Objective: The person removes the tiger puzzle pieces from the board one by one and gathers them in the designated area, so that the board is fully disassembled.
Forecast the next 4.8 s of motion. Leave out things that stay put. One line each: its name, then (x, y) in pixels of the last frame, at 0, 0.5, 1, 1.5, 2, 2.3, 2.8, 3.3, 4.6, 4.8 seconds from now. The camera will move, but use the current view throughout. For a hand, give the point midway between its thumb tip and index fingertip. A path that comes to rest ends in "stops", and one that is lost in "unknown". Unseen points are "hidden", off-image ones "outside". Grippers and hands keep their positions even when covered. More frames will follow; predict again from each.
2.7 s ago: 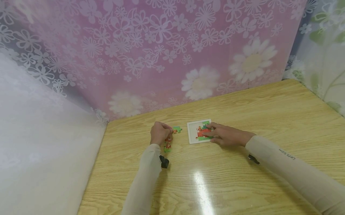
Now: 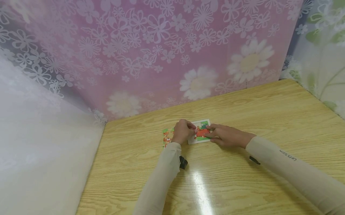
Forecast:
orange tiger body puzzle piece: (199, 131) (199, 131) (199, 132) (199, 132) (199, 132) (192, 129) (180, 132) (175, 138) (176, 140) (177, 141)
left hand: (200, 130) (200, 130) (200, 130) (200, 129) (198, 128) (192, 125) (180, 130) (176, 135) (179, 135) (183, 136)

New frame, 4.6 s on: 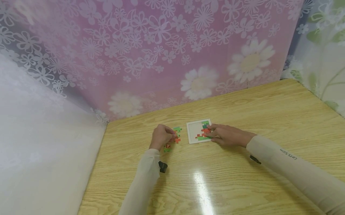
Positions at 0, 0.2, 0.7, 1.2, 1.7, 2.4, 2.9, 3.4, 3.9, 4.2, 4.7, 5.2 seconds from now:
green and red edge puzzle piece: (201, 137) (201, 137) (201, 137) (201, 137) (201, 137) (201, 137) (202, 137) (201, 137) (189, 139) (181, 143) (178, 147) (178, 147)
left hand: (179, 135) (184, 135) (197, 136) (202, 136) (203, 137) (202, 137) (203, 136) (201, 135) (189, 137) (181, 140) (177, 145) (179, 145)

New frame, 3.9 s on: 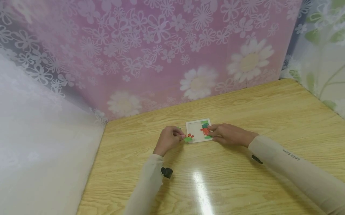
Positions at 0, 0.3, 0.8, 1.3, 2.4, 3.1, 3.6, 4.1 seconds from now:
green and red edge puzzle piece: (189, 139) (180, 142) (177, 146) (177, 147) hidden hidden hidden hidden
left hand: (188, 137) (180, 140) (176, 144) (178, 145) (203, 129) (210, 127) stops

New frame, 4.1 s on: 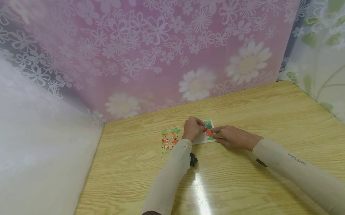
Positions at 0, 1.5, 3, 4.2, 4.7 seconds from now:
green and teal corner puzzle piece: (208, 125) (186, 128) hidden hidden hidden
left hand: (209, 127) (188, 129) (206, 131) (209, 131) (205, 129)

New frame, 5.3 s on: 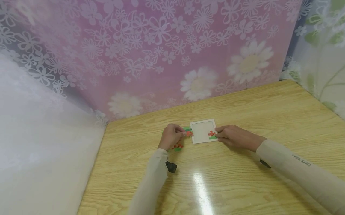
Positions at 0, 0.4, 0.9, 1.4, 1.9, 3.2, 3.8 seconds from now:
red and green corner puzzle piece: (212, 135) (212, 135) (212, 135) (212, 135) (212, 135) (213, 134) (195, 135)
left hand: (190, 133) (186, 137) (186, 138) (191, 137) (211, 136) (214, 133) (196, 134)

